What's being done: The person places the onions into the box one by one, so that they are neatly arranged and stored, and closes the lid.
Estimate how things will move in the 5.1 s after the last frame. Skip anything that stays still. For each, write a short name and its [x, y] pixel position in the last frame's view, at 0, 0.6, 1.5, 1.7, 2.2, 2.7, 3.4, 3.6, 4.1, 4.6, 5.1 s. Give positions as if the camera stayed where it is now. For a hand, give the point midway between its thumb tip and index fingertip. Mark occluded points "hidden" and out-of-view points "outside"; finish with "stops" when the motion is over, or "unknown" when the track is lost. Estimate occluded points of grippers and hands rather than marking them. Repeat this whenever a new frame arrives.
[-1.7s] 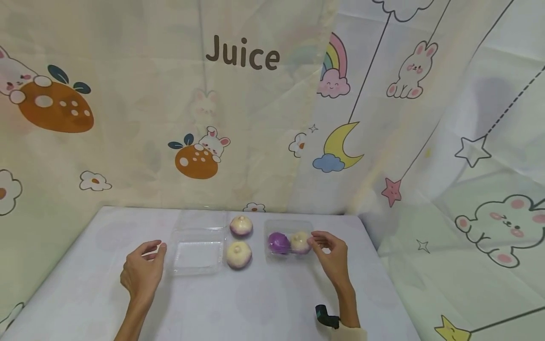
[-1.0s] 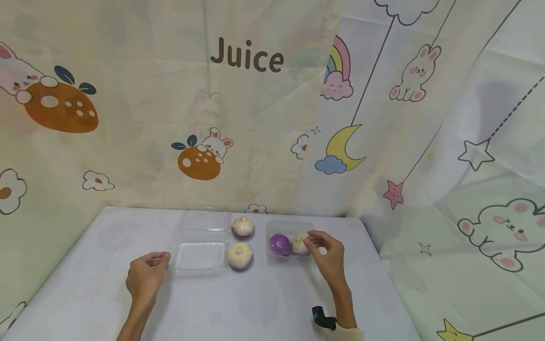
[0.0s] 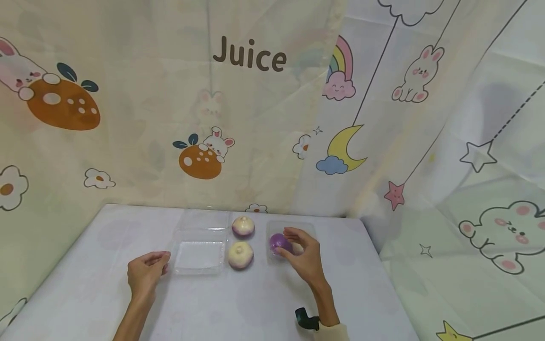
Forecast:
right hand: [282, 242] [266, 246] [248, 253] [245, 255] [243, 255] [241, 256] stops

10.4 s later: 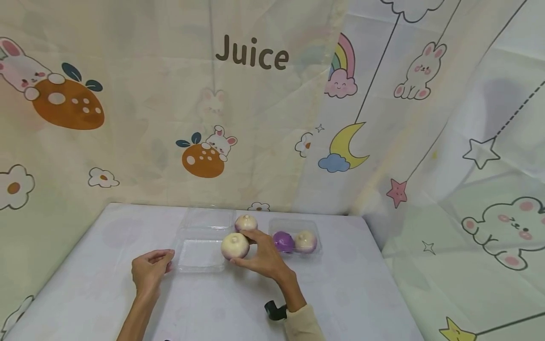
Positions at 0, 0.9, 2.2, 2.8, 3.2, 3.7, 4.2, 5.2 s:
large white and purple onion: [236, 246] [232, 245] [230, 247] [229, 248] [227, 248] [222, 247] [220, 248] [215, 250]

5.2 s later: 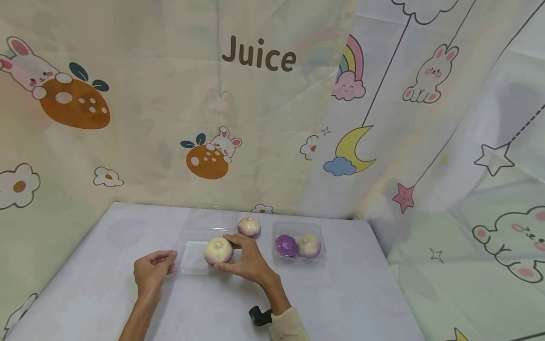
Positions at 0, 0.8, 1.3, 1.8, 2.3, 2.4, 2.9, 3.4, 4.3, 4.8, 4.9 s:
large white and purple onion: [218, 252] [212, 252] [211, 253] [207, 252] [204, 254] [203, 254] [199, 253] [196, 252] stops
right hand: [219, 253] [214, 253] [213, 254] [207, 254] [204, 256] [203, 256] [198, 256] [196, 254] [191, 258] stops

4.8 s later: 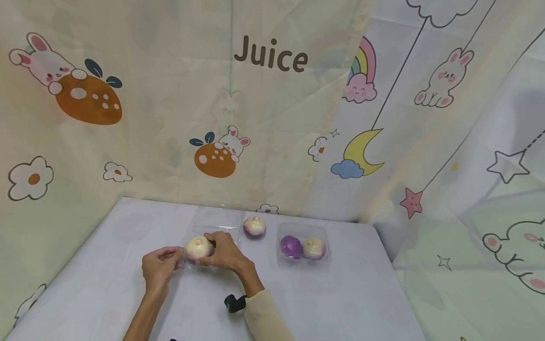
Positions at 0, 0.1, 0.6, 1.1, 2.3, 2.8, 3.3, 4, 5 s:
right hand: [199, 258] [199, 258] [198, 256] [200, 257] [208, 242] [217, 236] [229, 229] [246, 222] [255, 224]

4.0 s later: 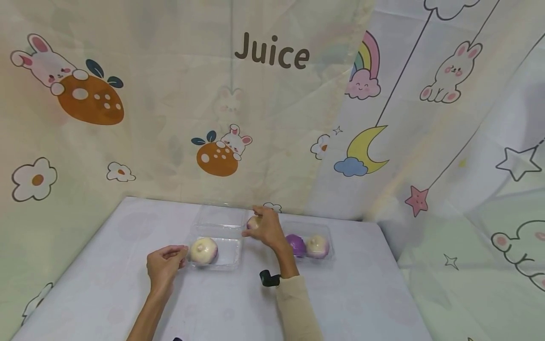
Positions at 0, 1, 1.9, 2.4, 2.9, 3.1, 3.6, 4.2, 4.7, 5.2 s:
right hand: [248, 221] [257, 224] [258, 232] [258, 229] [259, 230] [259, 229] [259, 224] [260, 222] [258, 223] [256, 225]

